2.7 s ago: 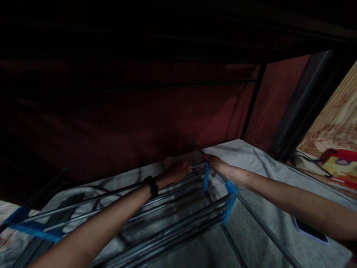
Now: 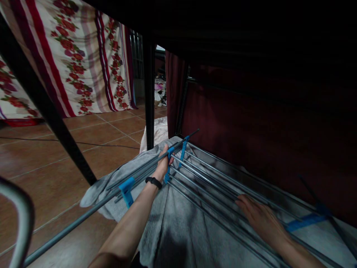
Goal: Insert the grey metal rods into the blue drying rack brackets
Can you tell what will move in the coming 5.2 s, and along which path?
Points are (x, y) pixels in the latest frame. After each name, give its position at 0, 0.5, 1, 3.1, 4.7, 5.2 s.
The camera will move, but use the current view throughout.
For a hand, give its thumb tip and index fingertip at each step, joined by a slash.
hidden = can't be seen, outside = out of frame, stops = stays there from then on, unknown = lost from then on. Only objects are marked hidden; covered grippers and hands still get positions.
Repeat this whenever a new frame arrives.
grey metal rack with blue brackets: (218, 196) (217, 197) (218, 197) (230, 201) stops
right hand: (240, 206)/(236, 205) (243, 207)/(237, 208) (245, 208)/(236, 207) (238, 196)/(234, 202) (234, 195)/(235, 198) (299, 199)/(288, 194)

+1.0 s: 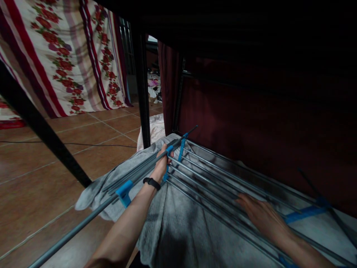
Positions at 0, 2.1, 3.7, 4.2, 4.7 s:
grey metal rack with blue brackets: (218, 194) (229, 196) (228, 195) (229, 194) (230, 193)
right hand: (245, 203)/(236, 202) (237, 191)/(234, 197) (234, 191)/(234, 194) (300, 193)/(287, 188) (351, 229)/(334, 228)

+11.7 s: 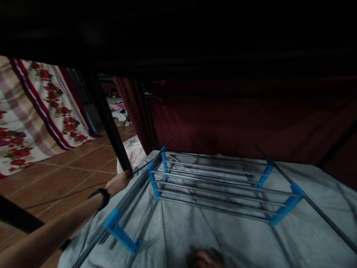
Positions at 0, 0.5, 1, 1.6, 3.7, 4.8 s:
grey metal rod: hidden hidden (224, 166) (205, 243) (222, 244) (209, 228)

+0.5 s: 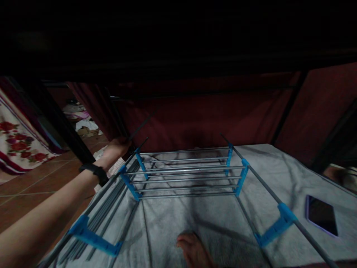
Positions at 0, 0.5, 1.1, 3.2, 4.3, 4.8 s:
grey metal rack with blue brackets: (187, 179) (187, 179) (187, 179) (187, 179) (181, 180) (186, 169)
grey metal rod: hidden (184, 156) (177, 224) (196, 222) (183, 212) (183, 212)
right hand: (181, 253)/(174, 252) (184, 244)/(178, 244) (206, 211)/(208, 203) (232, 220)/(229, 220) (236, 181)/(238, 184) (234, 170)/(235, 172)

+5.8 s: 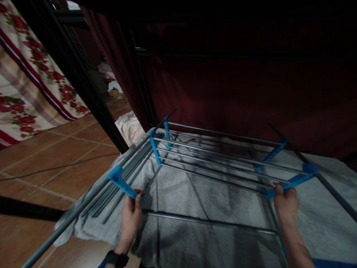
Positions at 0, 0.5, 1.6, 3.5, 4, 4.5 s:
grey metal rack with blue brackets: (215, 165) (215, 165) (218, 164) (211, 171) stops
grey metal rod: (205, 222) (205, 222) (213, 239) hidden hidden (202, 240)
left hand: (140, 194)/(139, 192) (141, 196)/(139, 195) (143, 206)/(142, 203) (156, 183)/(157, 177) (157, 183)/(157, 177) (159, 193)/(160, 183)
right hand: (277, 186)/(279, 189) (275, 192)/(286, 188) (210, 235)/(204, 225) unknown

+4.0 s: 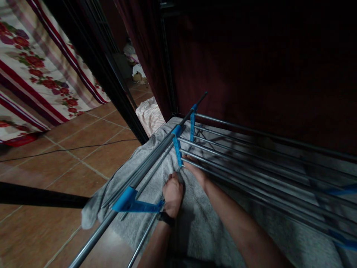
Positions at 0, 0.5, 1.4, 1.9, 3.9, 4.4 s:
grey metal rack with blue brackets: (245, 181) (251, 184) (248, 181) (247, 182) (252, 181) (248, 173)
left hand: (176, 183)/(177, 175) (180, 199)/(181, 187) (153, 224)/(156, 220) (158, 218)/(160, 216) (214, 237)/(212, 226) outside/(352, 264)

